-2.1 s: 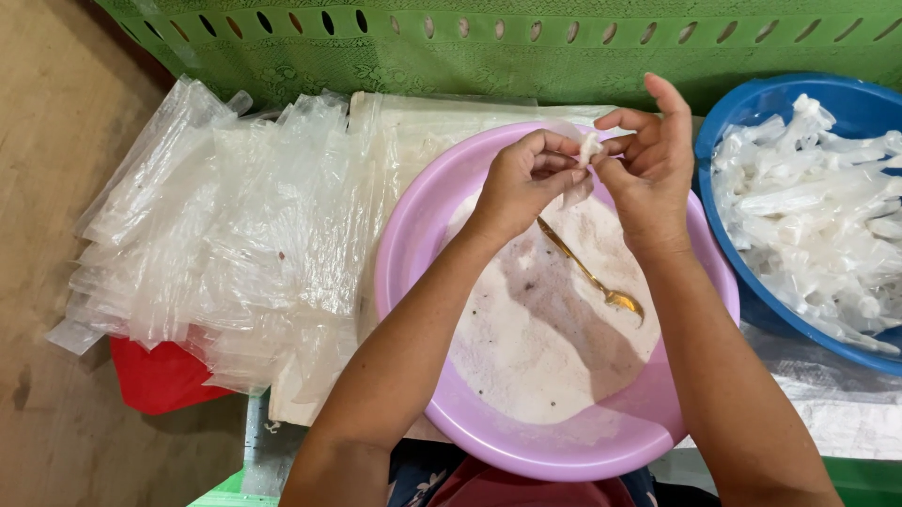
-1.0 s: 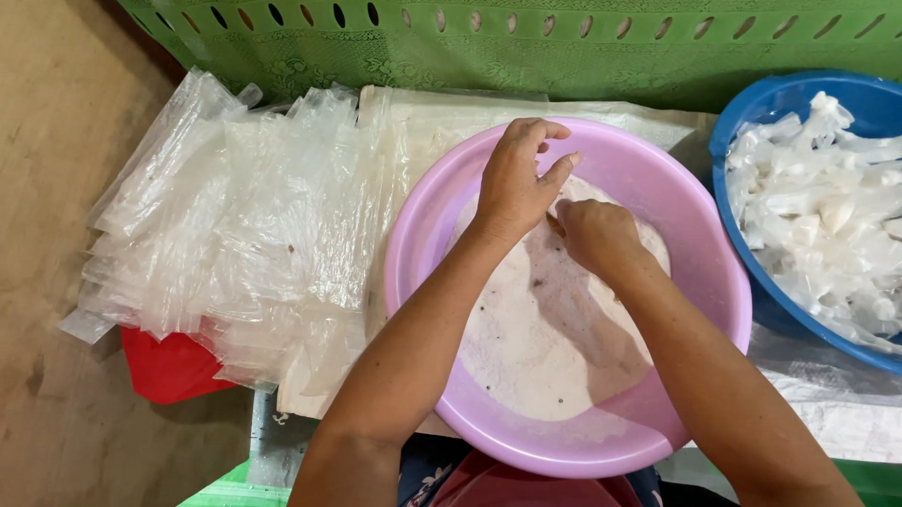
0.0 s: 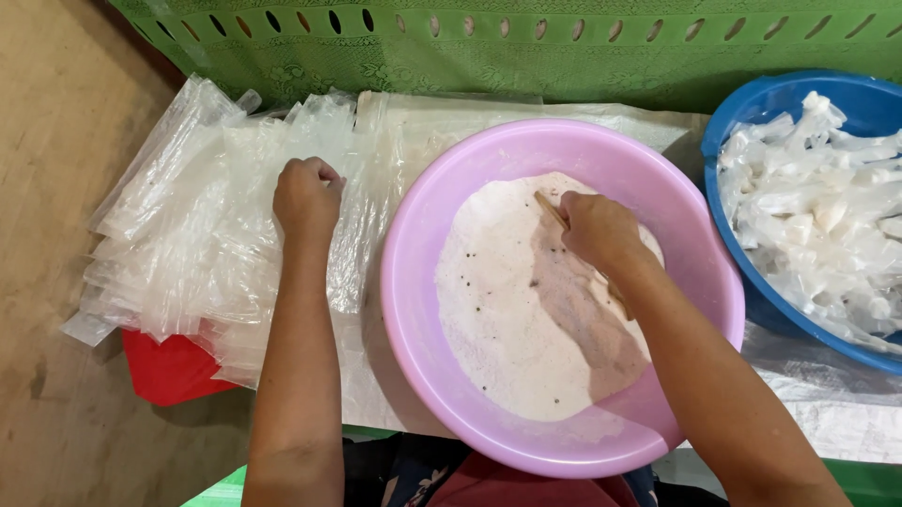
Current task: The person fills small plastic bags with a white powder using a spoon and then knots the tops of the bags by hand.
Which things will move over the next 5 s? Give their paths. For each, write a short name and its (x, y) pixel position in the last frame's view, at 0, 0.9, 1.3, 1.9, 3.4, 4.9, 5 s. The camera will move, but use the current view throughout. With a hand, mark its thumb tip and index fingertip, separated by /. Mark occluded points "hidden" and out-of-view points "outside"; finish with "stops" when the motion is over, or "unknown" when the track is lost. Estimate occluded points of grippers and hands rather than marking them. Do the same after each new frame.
gold long-handled spoon: (567, 225) (599, 212) (598, 211) (620, 178) (697, 109) (599, 167) (554, 194)
small clear plastic bag: hidden (320, 152) (315, 154) (251, 139) (495, 208) (493, 190) (494, 192)
left hand: (341, 182)/(334, 185) (316, 143)/(310, 141) (315, 132)/(294, 142) (236, 88)/(214, 95) (534, 203)/(527, 174) (522, 175)/(515, 154) (523, 175)/(515, 155)
right hand: (566, 234)/(567, 225) (596, 162)/(593, 168) (597, 161)/(594, 167) (672, 121)/(660, 129) (828, 50)/(817, 44) (651, 104)/(639, 108) (594, 132)/(583, 139)

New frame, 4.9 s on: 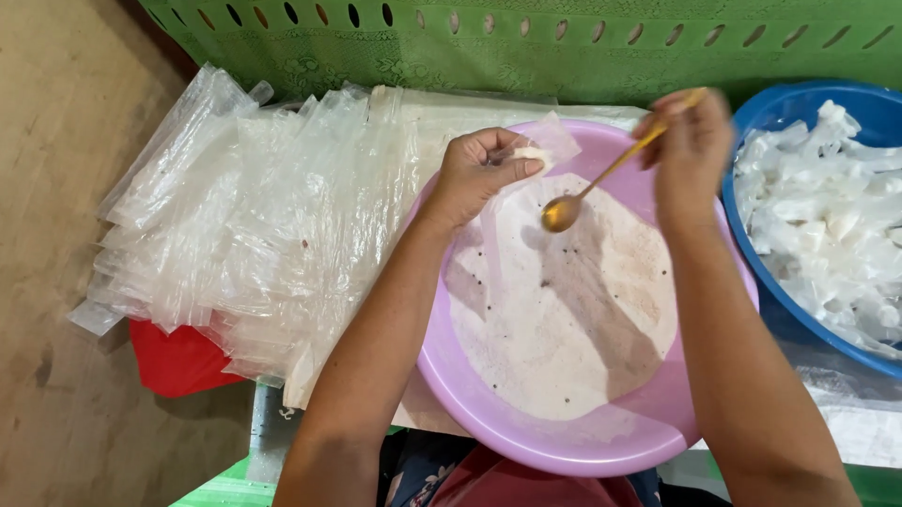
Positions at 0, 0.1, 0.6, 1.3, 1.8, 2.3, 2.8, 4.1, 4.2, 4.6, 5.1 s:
gold long-handled spoon: (617, 163) (568, 190) (710, 95) (670, 71) (649, 179) (586, 235) stops
small clear plastic bag: (510, 183) (512, 186) (520, 196) (514, 197) (514, 191) (531, 157) hidden (593, 149) (623, 136) (687, 129) (672, 157)
left hand: (540, 169)/(534, 148) (542, 169)/(533, 149) (549, 184)/(550, 159) (547, 184)/(546, 152) (548, 160)/(542, 141) (553, 152)/(554, 155) (545, 214)/(529, 203) (596, 139)/(593, 125) (598, 178)/(587, 118) (593, 182)/(598, 199) (611, 207)/(583, 204)
right hand: (672, 101)/(659, 105) (611, 129)/(600, 135) (828, 30)/(799, 27) outside (678, 118)/(658, 117) (626, 142)/(616, 130) (599, 189)/(593, 175) (566, 168)/(558, 174) (590, 148)/(571, 155) (739, 102)/(679, 76) (711, 111)/(654, 129)

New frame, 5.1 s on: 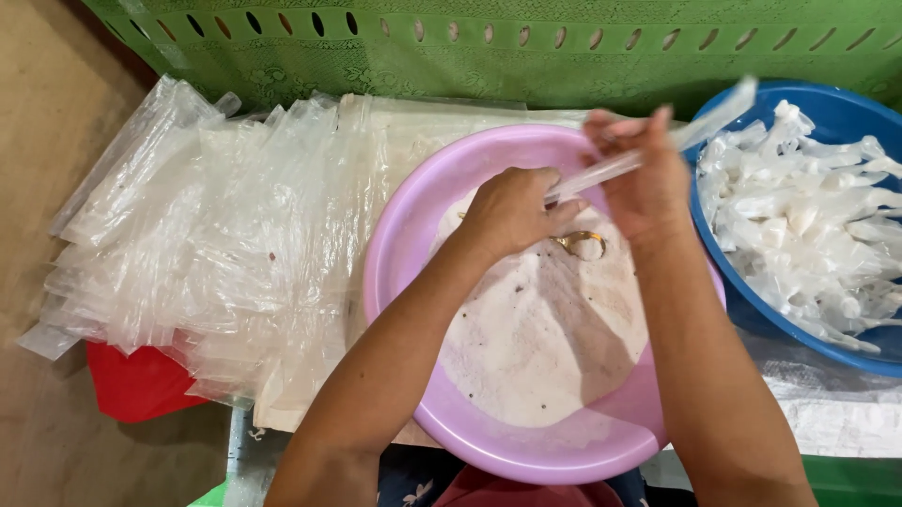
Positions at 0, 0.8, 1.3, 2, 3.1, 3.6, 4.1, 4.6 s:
gold long-handled spoon: (562, 239) (562, 239) (562, 239) (562, 239) (562, 239) (562, 239) (562, 239) (512, 225)
small clear plastic bag: (634, 158) (539, 202) (565, 172) (570, 166) (552, 159) (563, 143) (634, 124) hidden
left hand: (577, 209)/(551, 207) (571, 172)/(560, 170) (547, 186)/(553, 173) (558, 167)/(565, 162) (559, 141)/(565, 159) (567, 154)/(563, 144) (567, 163)/(549, 118) (547, 143)/(534, 116)
right hand: (669, 112)/(615, 131) (524, 160)/(500, 191) (565, 141)/(533, 135) (612, 122)/(594, 171) (565, 155)/(585, 124) (564, 152)/(596, 109) (685, 109)/(719, 74) (518, 224)/(517, 211)

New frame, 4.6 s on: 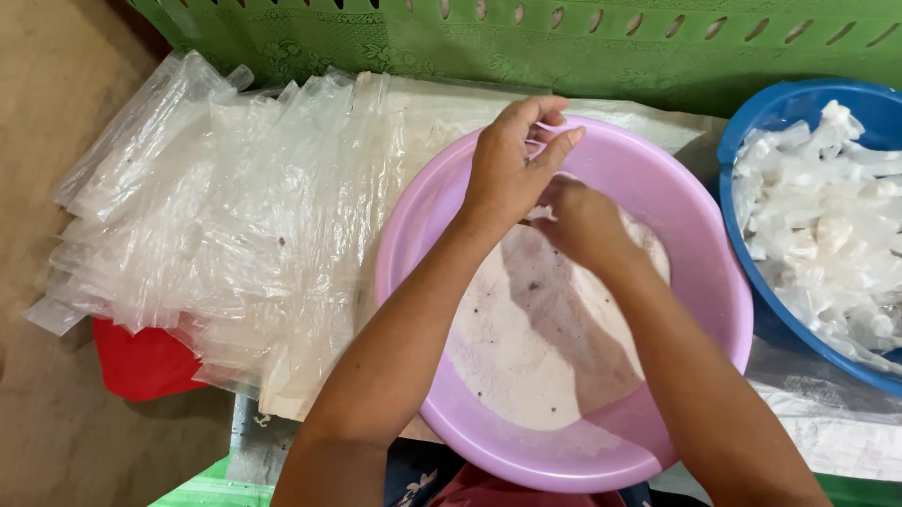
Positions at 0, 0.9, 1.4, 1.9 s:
gold long-handled spoon: (533, 221) (606, 186) (635, 173) (587, 165)
small clear plastic bag: hidden (302, 135) (299, 80) (560, 114)
left hand: (578, 137)/(566, 108) (286, 119)/(282, 116) outside (548, 111)/(536, 44)
right hand: (538, 220)/(537, 206) (602, 158)/(598, 159) (667, 115)/(651, 126) (611, 141)/(604, 142)

